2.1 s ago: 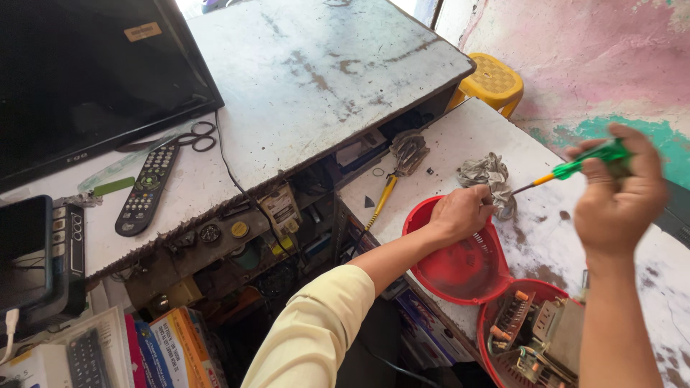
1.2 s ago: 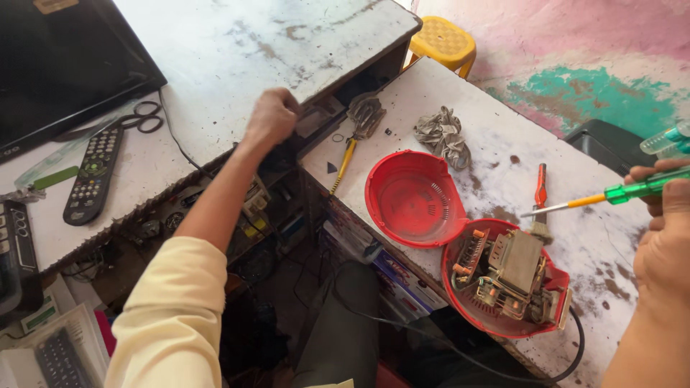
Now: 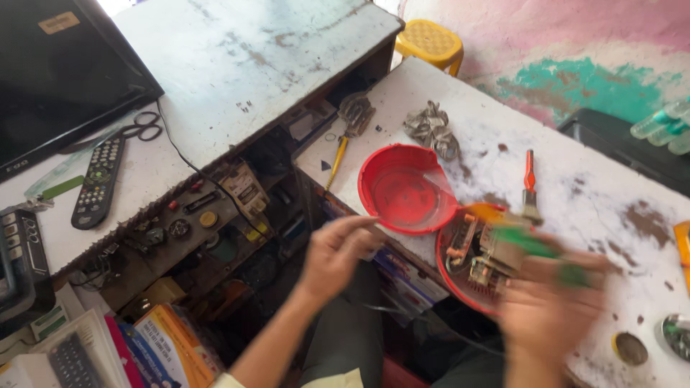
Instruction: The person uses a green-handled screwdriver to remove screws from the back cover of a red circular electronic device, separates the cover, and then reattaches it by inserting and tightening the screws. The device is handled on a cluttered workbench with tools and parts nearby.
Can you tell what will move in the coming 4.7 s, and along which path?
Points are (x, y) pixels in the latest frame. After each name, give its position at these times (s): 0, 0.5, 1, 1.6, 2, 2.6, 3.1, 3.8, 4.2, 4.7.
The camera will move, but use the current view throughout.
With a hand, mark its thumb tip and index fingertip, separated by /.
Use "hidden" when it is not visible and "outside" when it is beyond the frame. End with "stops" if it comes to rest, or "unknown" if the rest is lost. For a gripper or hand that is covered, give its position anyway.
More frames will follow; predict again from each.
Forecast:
green-handled screwdriver: (512, 235) (391, 244) (457, 262) (464, 281) (470, 289) (477, 275) (474, 268) (464, 272) (436, 303) (608, 259)
left hand: (360, 223)/(368, 218) (355, 184)/(363, 195) (378, 259)/(437, 240) (392, 273)/(456, 266) (386, 276)/(455, 278) (392, 268)/(458, 260) (395, 258)/(449, 247) (413, 273)/(447, 251) (417, 305)/(436, 278) (412, 252)/(413, 227)
right hand: (531, 258)/(552, 256) (383, 260)/(400, 243) (456, 269)/(464, 249) (466, 292)/(475, 267) (467, 300)/(478, 276) (483, 291)/(494, 259) (477, 282)/(486, 263) (467, 285)/(476, 267) (442, 312)/(449, 294) (606, 268)/(607, 256)

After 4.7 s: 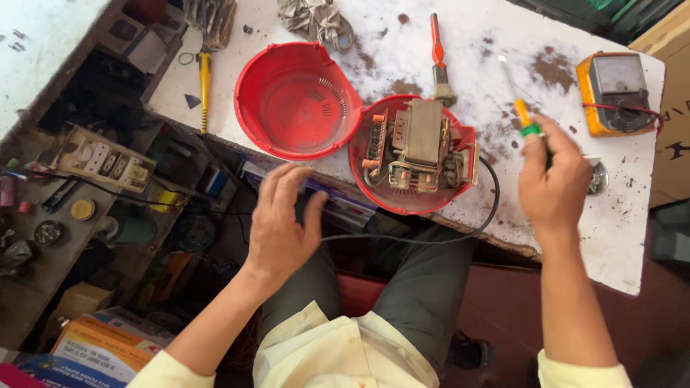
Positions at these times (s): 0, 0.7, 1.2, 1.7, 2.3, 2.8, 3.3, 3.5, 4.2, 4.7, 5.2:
red domed plastic cover: (296, 102) (320, 51) (422, 140) (417, 145) (440, 130) (495, 109) (351, 68) (182, 158) (279, 275) (286, 273) (328, 303)
red round device base with transformer: (413, 154) (413, 154) (413, 154) (413, 154) (413, 154) (413, 154) (413, 154) (413, 154) (415, 164) (411, 170) (438, 163)
left hand: (319, 194)/(309, 166) (259, 38)/(259, 53) (383, 82)/(390, 97) (413, 95)/(393, 98) (432, 66)/(413, 83) (467, 44)/(463, 57) (293, 55)/(305, 46) (216, 134)/(248, 127) (280, 203)/(304, 197) (293, 185)/(322, 180) (332, 226)/(351, 223)
right hand: (528, 140)/(528, 125) (539, 112)/(567, 92) (486, 137)/(477, 125) (461, 154)/(473, 159) (506, 124)/(501, 146) (575, 98)/(549, 115) (448, 49)/(455, 43) (407, 109)/(408, 99) (390, 138)/(386, 132) (385, 149)/(383, 143) (370, 129)/(373, 123)

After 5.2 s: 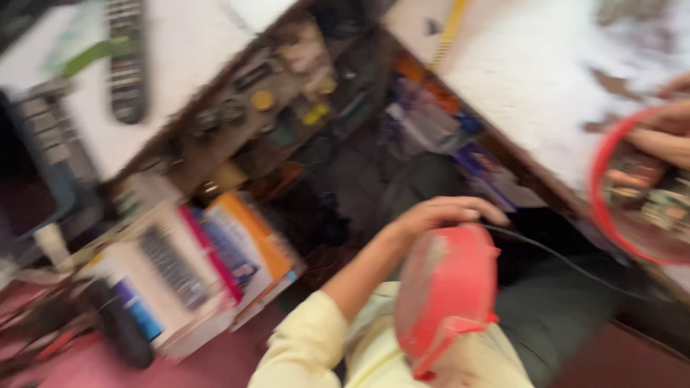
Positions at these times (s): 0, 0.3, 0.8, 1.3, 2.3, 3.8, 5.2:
red domed plastic cover: (445, 296) (388, 281) (412, 268) (497, 241) (498, 247) (584, 154) (567, 129)
red round device base with transformer: (649, 189) (623, 181) (623, 185) (628, 206) (628, 210) (533, 209) (523, 183)
left hand: (472, 217)/(495, 220) (421, 204)/(440, 208) (455, 186)/(481, 183) (527, 156)/(563, 117) (525, 160)/(552, 125) (558, 70)/(539, 96) (562, 68)/(553, 68)
right hand: (541, 114)/(546, 106) (576, 132)/(581, 125) (568, 137)/(576, 133) (568, 135)/(575, 128) (569, 128)/(568, 121) (680, 137)/(689, 131) (560, 206)/(668, 141)

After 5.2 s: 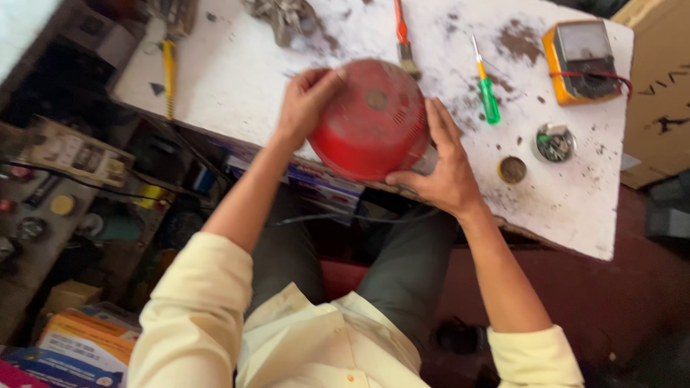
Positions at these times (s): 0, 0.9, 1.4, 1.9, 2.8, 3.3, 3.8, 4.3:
red domed plastic cover: (369, 119) (362, 118) (362, 118) (358, 118) (373, 115) (393, 135) (384, 162) (359, 199)
red round device base with transformer: (362, 172) (364, 172) (364, 173) (363, 173) (366, 175) (391, 95) (390, 125) (386, 147)
left hand: (339, 76)/(343, 77) (341, 71)/(350, 67) (345, 69)/(354, 71) (347, 72)/(353, 67) (355, 98)/(342, 97) (334, 188)/(320, 106) (317, 158)/(320, 125) (321, 162)/(320, 155)
right hand: (393, 180)/(431, 103) (408, 139)/(423, 94) (410, 140)/(428, 94) (406, 142)/(426, 98) (423, 122)/(411, 131) (402, 211)/(436, 131) (413, 192)/(437, 154) (410, 203)/(406, 177)

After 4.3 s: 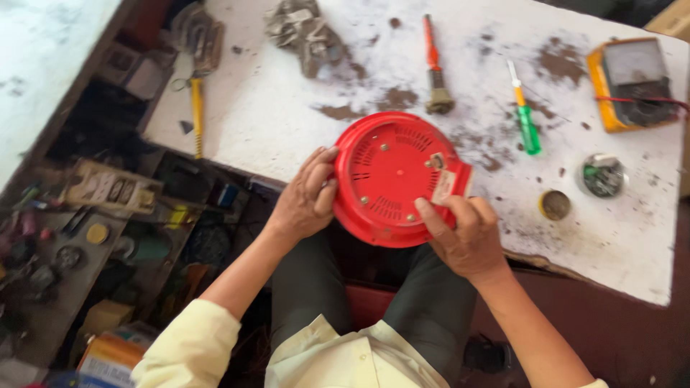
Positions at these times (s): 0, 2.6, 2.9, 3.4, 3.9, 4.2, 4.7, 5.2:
green-handled screwdriver: (523, 110) hidden (570, 92) (571, 83) (536, 181) (449, 203) (405, 213) (393, 204)
red domed plastic cover: (372, 235) (289, 196) stops
red round device base with transformer: (399, 177) (375, 173) stops
left hand: (335, 185)/(333, 179) (126, 109)/(121, 101) (277, 149)/(280, 141) (276, 126)/(279, 106) (302, 178)/(303, 180) (344, 197)/(354, 192) (345, 202)/(352, 196) (347, 203)/(354, 198)
right hand: (426, 223)/(421, 200) (552, 134)/(560, 128) (596, 156)/(603, 144) (604, 169)/(609, 151) (594, 190)/(605, 160) (472, 207)/(554, 161) (421, 211)/(485, 188) (410, 202)/(471, 177)

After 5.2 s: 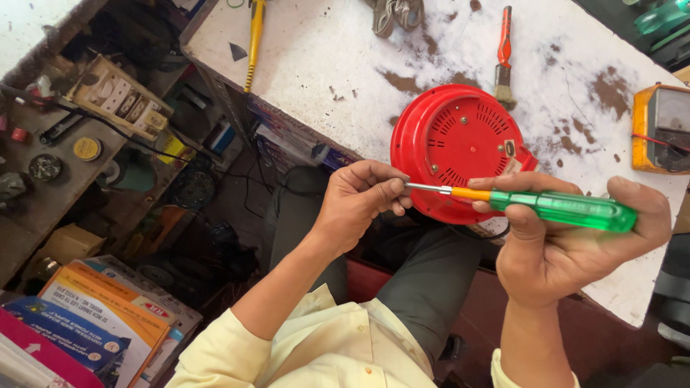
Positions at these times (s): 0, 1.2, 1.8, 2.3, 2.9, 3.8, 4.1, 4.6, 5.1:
green-handled screwdriver: (502, 199) (467, 134) (569, 159) (597, 178) (570, 174) (460, 135) (464, 134) (458, 133) (441, 117)
red domed plastic cover: (396, 145) (398, 165) (402, 161) (402, 161) (401, 166) (398, 167) (396, 168) (396, 167) (395, 162)
single small screw: (404, 184) (405, 153) (405, 148) (404, 144) (402, 149) (399, 148) (398, 148) (396, 149) (392, 144)
left hand: (396, 182)/(403, 178) (389, 150)/(397, 142) (383, 153)/(383, 139) (389, 138)/(396, 133) (383, 153)/(403, 131) (395, 147)/(394, 132) (396, 146)/(395, 133) (394, 147)/(395, 133) (398, 161)/(397, 128)
right hand: (513, 202)/(600, 192) (471, 136)/(544, 105) (609, 158)/(583, 159) (636, 187)/(604, 185) (602, 174)/(578, 172) (459, 136)/(535, 105) (463, 132)/(548, 99) (453, 134)/(537, 100) (455, 104)/(490, 57)

